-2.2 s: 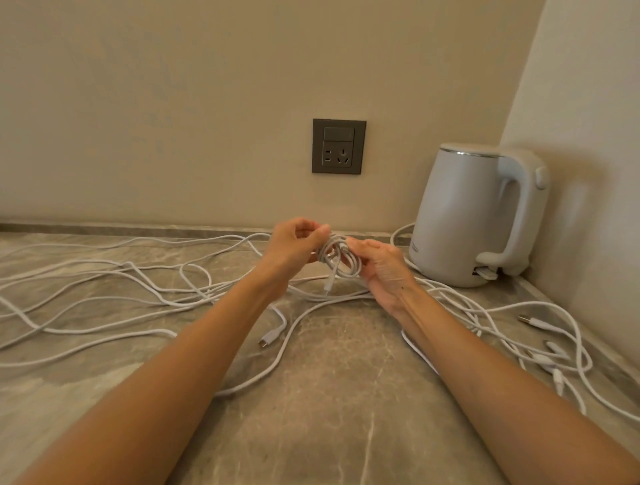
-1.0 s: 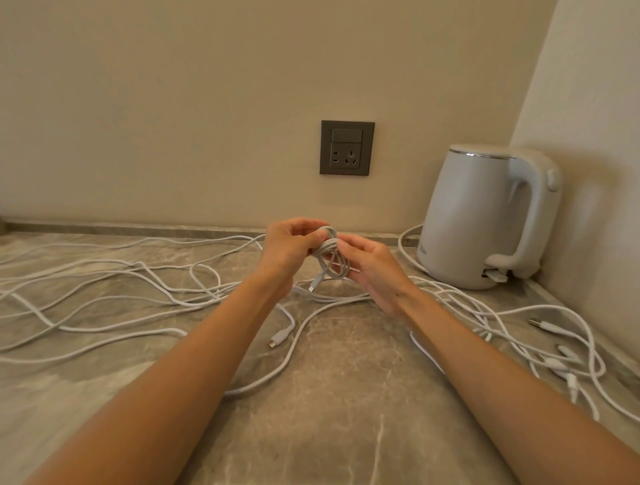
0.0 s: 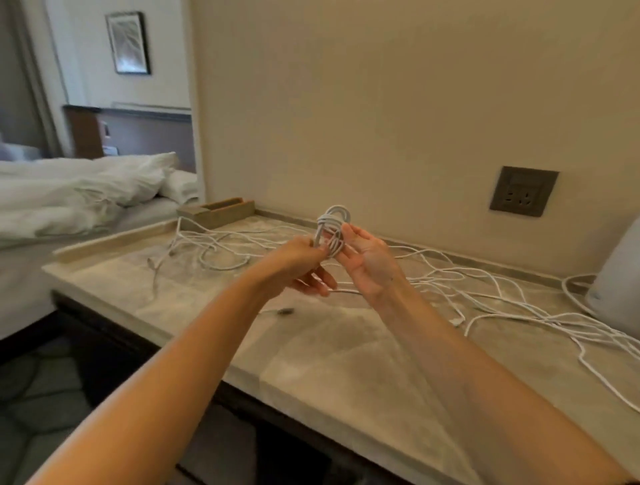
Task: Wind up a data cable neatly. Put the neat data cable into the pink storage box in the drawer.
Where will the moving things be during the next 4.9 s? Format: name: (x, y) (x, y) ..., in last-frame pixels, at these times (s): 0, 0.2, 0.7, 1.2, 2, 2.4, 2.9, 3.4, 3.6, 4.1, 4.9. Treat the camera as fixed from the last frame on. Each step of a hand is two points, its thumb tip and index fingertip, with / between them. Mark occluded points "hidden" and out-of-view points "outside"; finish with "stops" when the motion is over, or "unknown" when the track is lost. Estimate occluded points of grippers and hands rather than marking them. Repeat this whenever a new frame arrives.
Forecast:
white data cable: (332, 229) (219, 257) outside outside outside outside outside hidden hidden hidden hidden
left hand: (338, 239)/(342, 257) (240, 257)/(247, 273) outside outside outside outside outside (83, 296)/(94, 302) (216, 271)/(219, 280) (508, 323)/(507, 330) outside
right hand: (342, 226)/(334, 223) (247, 244)/(237, 240) outside outside outside outside outside (150, 283)/(127, 290) (266, 261)/(253, 268) (584, 330)/(572, 333) outside

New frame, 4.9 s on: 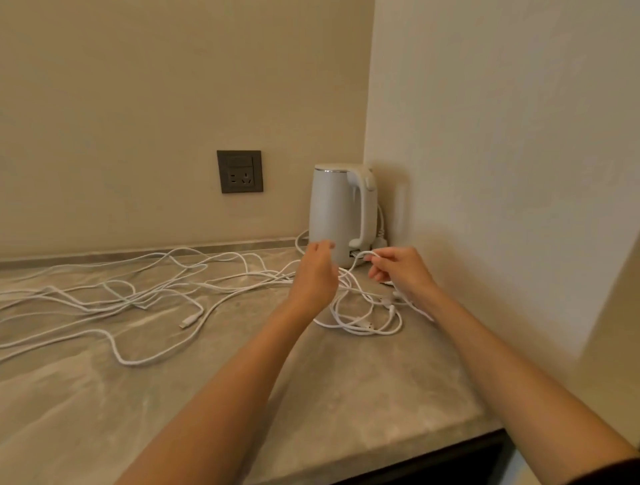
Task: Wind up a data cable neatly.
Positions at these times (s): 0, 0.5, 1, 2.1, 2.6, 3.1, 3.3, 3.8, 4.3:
white data cable: (362, 256) (316, 236) (264, 217) (269, 233) (260, 218) (258, 211) (275, 217) (284, 213) (273, 226)
left hand: (331, 265)/(333, 245) (317, 244)/(321, 244) (234, 203)/(247, 215) (278, 256)/(271, 273) (255, 212)/(252, 226) (256, 198)/(261, 216) (278, 225)/(279, 243) (287, 246)/(280, 262) (258, 205)/(241, 213)
right hand: (374, 260)/(366, 261) (326, 234)/(323, 249) (301, 209)/(292, 251) (311, 187)/(296, 213) (285, 171)/(268, 222) (276, 176)/(270, 210) (307, 173)/(289, 191) (307, 176)/(282, 206) (275, 180)/(274, 235)

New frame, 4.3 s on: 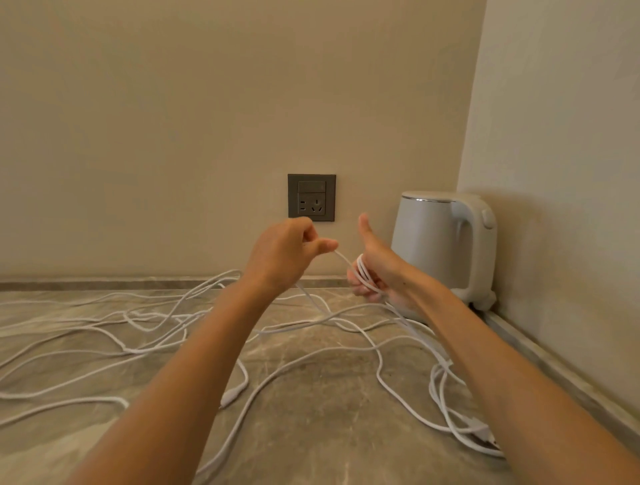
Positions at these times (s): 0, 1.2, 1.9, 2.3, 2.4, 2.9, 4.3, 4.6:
white data cable: (364, 273) (376, 259) (364, 278) (359, 275) (363, 269) (375, 266) (375, 265) (369, 270)
left hand: (339, 241)/(316, 249) (358, 316)/(350, 335) (349, 247)/(325, 260) (337, 275)/(341, 294) (348, 290)/(347, 310) (351, 305)/(336, 324) (347, 323)/(342, 335) (351, 295)/(340, 314)
right hand: (361, 210)/(356, 280) (402, 214)/(369, 236) (362, 219)/(360, 291) unknown

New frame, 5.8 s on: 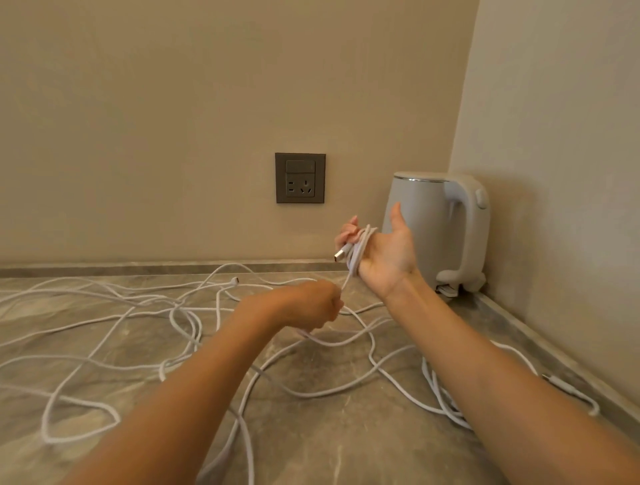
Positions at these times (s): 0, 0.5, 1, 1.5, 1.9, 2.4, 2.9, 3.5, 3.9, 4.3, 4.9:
white data cable: (359, 249) (371, 242) (355, 277) (365, 244) (382, 246) (355, 276) (360, 251) (337, 267) (341, 270) (317, 238) (321, 234)
left hand: (326, 306)/(333, 319) (332, 297)/(330, 312) (324, 248)/(320, 259) (318, 307)/(326, 310) (321, 285)/(324, 293) (316, 221)/(317, 237) (295, 242)/(294, 235) (331, 228)/(328, 254) (337, 241)/(331, 256) (300, 215)/(304, 226) (302, 209)/(310, 231)
right hand: (395, 199)/(357, 218) (360, 207)/(341, 257) (359, 208)/(358, 282) (404, 195)/(366, 211) (382, 204)/(349, 244) (355, 211)/(347, 282) (387, 199)/(383, 246) (343, 203)/(344, 244) (361, 203)/(346, 251) (326, 205)/(315, 227) (331, 207)/(331, 228)

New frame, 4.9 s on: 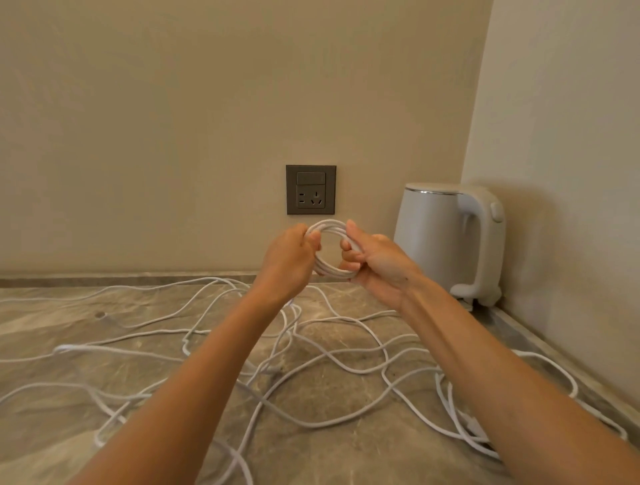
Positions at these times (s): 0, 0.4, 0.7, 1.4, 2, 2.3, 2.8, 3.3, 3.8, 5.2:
white data cable: (332, 248) (334, 248) (364, 237) (357, 262) (326, 285) (321, 290) (334, 246) (350, 260) (339, 298) (362, 263)
left hand: (313, 223)/(321, 244) (312, 241)/(318, 257) (347, 264)/(337, 291) (347, 257)/(340, 277) (320, 238)/(310, 262) (319, 237)/(313, 259) (326, 263)/(320, 279) (338, 285)/(339, 304) (331, 261)/(326, 277) (350, 266)/(367, 262)
right hand: (342, 220)/(342, 242) (348, 215)/(360, 244) (377, 215)/(377, 231) (368, 238)/(367, 259) (327, 251)/(333, 276) (322, 261)/(324, 285) (343, 228)/(336, 247) (369, 243)/(362, 258) (339, 269)/(351, 295) (355, 243)/(348, 255)

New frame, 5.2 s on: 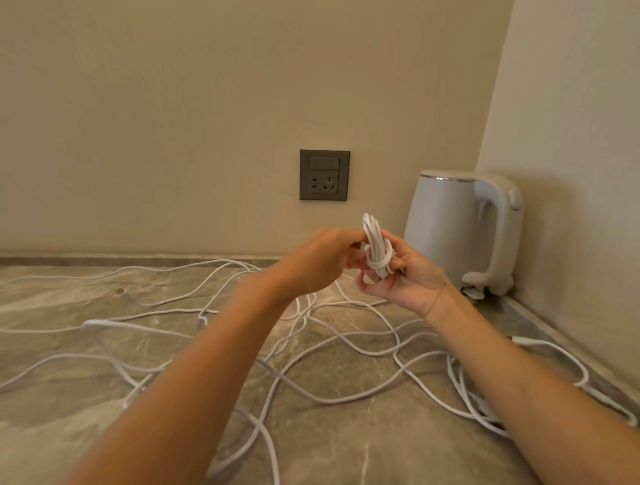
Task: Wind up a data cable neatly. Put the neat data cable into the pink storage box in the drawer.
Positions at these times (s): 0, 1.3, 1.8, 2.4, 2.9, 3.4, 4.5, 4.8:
white data cable: (377, 248) (366, 243) (348, 241) (341, 272) (313, 280) (288, 291) outside hidden
left hand: (364, 250)/(381, 247) (359, 257)/(384, 250) (354, 240)/(356, 243) (345, 281)/(342, 280) (305, 272)/(307, 265) (280, 290)/(284, 268) outside unknown
right hand: (370, 228)/(363, 240) (369, 223)/(355, 231) (354, 221)/(331, 231) (336, 239)/(336, 258) (322, 258)/(319, 259) (293, 261)/(282, 267) outside unknown

